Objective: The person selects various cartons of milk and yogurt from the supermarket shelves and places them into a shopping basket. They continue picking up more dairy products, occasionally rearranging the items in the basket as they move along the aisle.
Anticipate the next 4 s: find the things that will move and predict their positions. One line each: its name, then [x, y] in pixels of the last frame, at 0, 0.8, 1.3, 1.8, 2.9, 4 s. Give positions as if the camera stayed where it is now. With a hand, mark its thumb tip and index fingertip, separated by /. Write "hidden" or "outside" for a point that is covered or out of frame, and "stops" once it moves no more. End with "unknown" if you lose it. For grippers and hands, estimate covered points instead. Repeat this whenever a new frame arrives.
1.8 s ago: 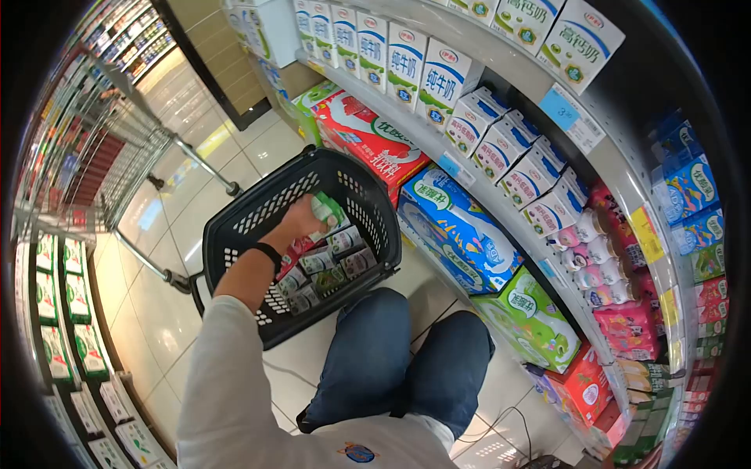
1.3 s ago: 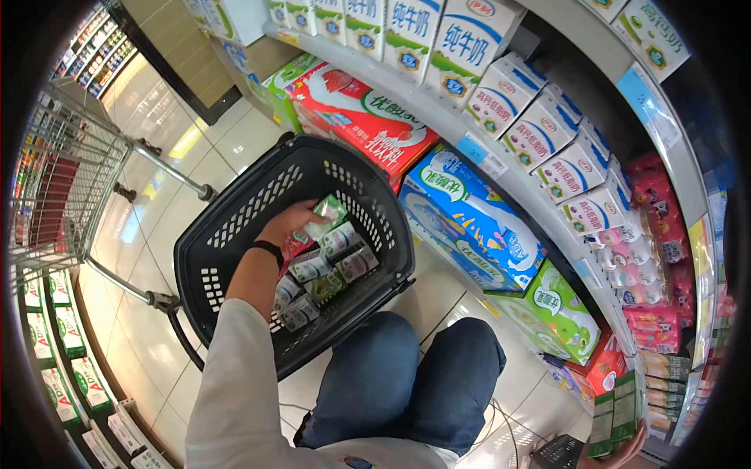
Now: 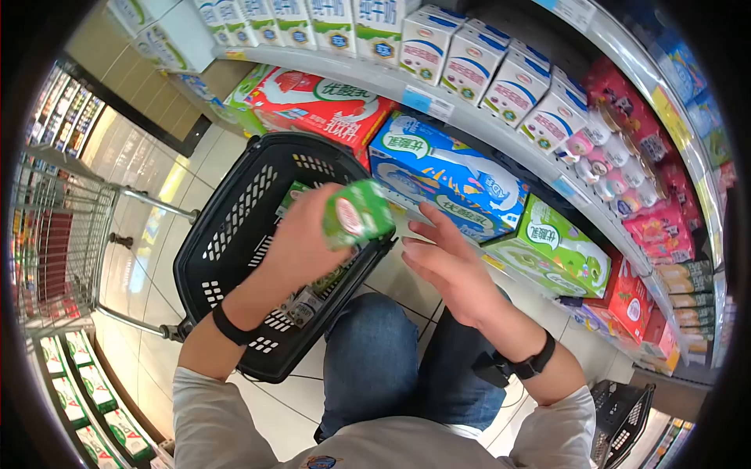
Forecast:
green yogurt drink carton pack: [358, 215] hidden hidden hidden [320, 213] [320, 213]
red yogurt drink carton pack: hidden hidden hidden hidden [678, 383] [637, 352]
left hand: [344, 238]/[336, 187] [323, 221]/[314, 204] [340, 210]/[325, 209] [384, 211]/[366, 188] [665, 387]/[706, 349] [630, 395]/[649, 325]
right hand: [417, 250]/[422, 212] [685, 328]/[693, 318] unknown

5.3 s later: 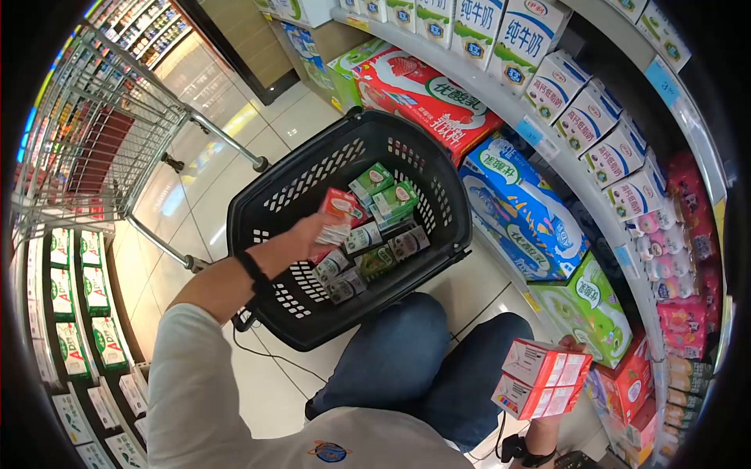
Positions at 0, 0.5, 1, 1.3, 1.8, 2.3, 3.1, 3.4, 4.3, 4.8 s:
red yogurt drink carton pack: [340, 215] [414, 238] [409, 223] stops
red yogurt drink carton pack: [540, 379] [517, 408] [474, 321] [426, 276] [384, 237] [385, 249] [368, 237] [365, 230] hidden hidden
left hand: [342, 221]/[345, 222] [404, 243]/[407, 238] [421, 286]/[439, 232] [399, 288]/[429, 246] [375, 258]/[371, 223] [378, 264]/[372, 238] [364, 254]/[357, 229] [372, 240]/[378, 217] unknown
right hand: [560, 377]/[570, 349] [497, 429]/[550, 387] [459, 358]/[505, 303] [412, 288]/[435, 253] [528, 312]/[521, 278] [610, 395]/[610, 378] outside [662, 422]/[666, 419] unknown

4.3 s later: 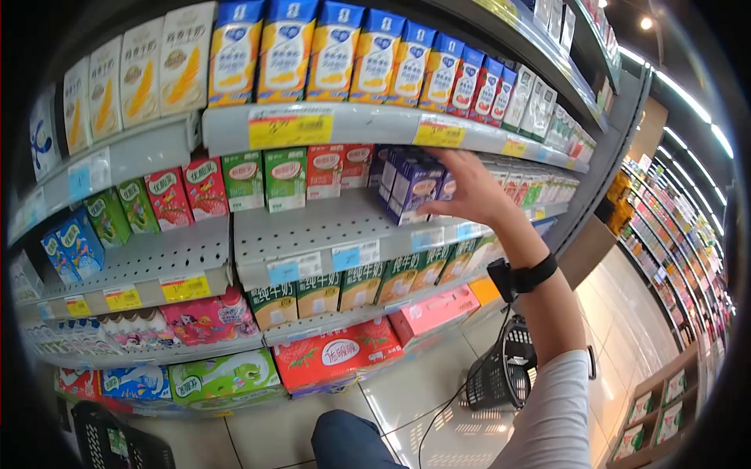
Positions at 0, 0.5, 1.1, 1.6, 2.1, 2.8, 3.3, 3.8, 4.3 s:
purple yogurt drink carton pack: [356, 203] [404, 184] [413, 367] [321, 405] [304, 415] [232, 459] hidden [117, 467] [123, 468]
purple yogurt drink carton pack: [447, 188] [447, 188] [447, 188] [435, 181] [437, 185] [394, 381] [249, 458] outside outside

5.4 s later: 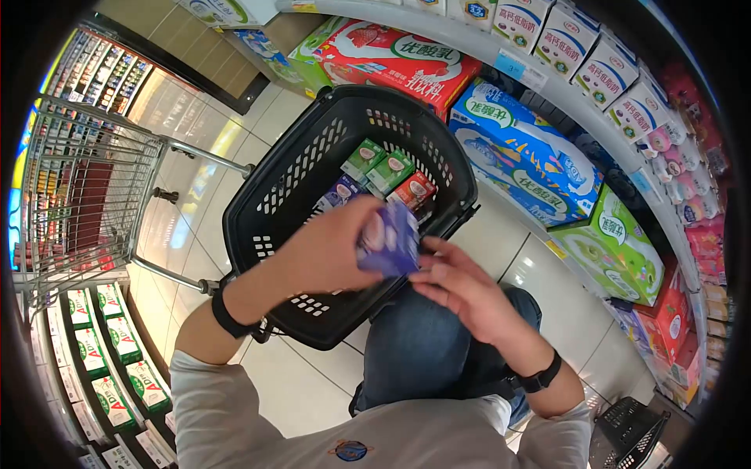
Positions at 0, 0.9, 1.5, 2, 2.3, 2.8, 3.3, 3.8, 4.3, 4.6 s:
purple yogurt drink carton pack: [390, 238] [318, 232] [335, 251] hidden hidden hidden hidden hidden hidden hidden
left hand: [375, 271]/[380, 209] [318, 248]/[304, 220] [345, 281]/[331, 250] [376, 223]/[371, 210] unknown
right hand: [438, 271]/[425, 246] [573, 323]/[567, 305] [587, 343]/[583, 329] [686, 373]/[690, 368] unknown

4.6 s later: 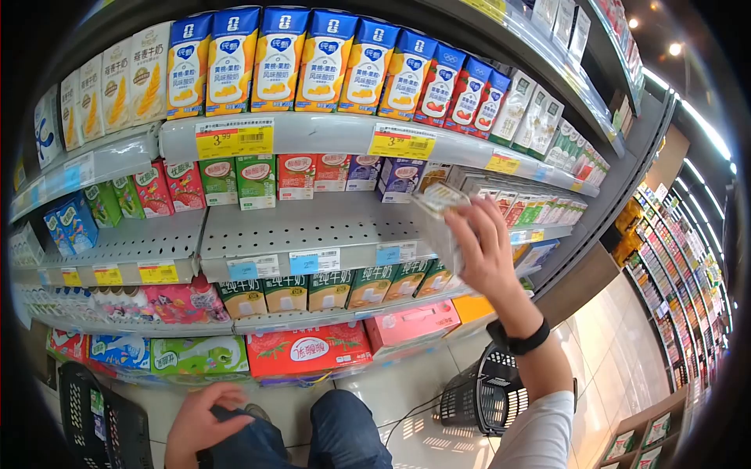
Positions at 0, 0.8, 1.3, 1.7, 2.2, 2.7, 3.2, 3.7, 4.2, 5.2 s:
white and brown milk carton pack: [444, 225] [301, 377] [244, 392] [221, 388] [138, 420] hidden [85, 431] [96, 442] [103, 448] [107, 433]
white and brown milk carton pack: [472, 185] [472, 185] [458, 198] [465, 200] [492, 236] [319, 343] [191, 395] [136, 404] [128, 409] [128, 412]
left hand: [249, 421]/[238, 387] [315, 427]/[275, 352] [266, 441]/[225, 373] [249, 432]/[202, 375] [170, 446]/[138, 418] unknown
right hand: [455, 239]/[448, 214] [463, 261]/[459, 196] [477, 221]/[471, 166] [481, 225]/[475, 170] [485, 254]/[537, 243] [327, 365]/[351, 341] [202, 406]/[210, 386] [150, 410]/[141, 388] [142, 416]/[131, 390] [144, 424]/[133, 394]

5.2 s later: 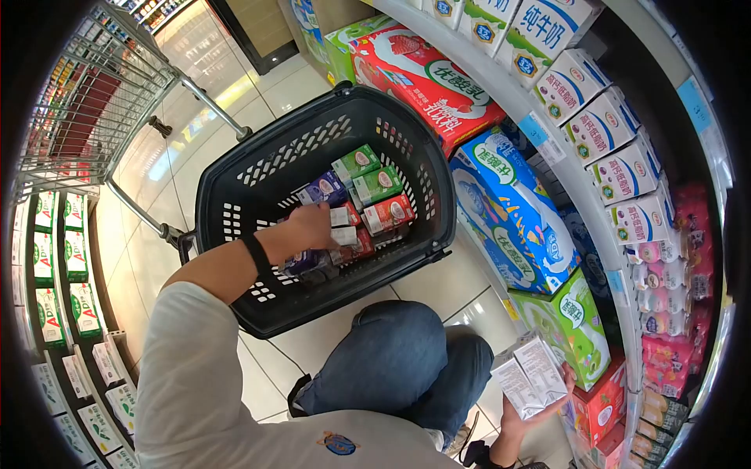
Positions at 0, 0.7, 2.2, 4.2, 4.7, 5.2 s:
white and brown milk carton pack: [340, 229] [325, 237] [325, 237] hidden hidden hidden
white and brown milk carton pack: [530, 375] [447, 314] [379, 203] hidden hidden hidden
left hand: [333, 249]/[317, 215] [411, 313]/[450, 289] [368, 232]/[354, 195] unknown
right hand: [510, 381]/[567, 372] [440, 335]/[460, 286] [512, 386]/[512, 371] unknown

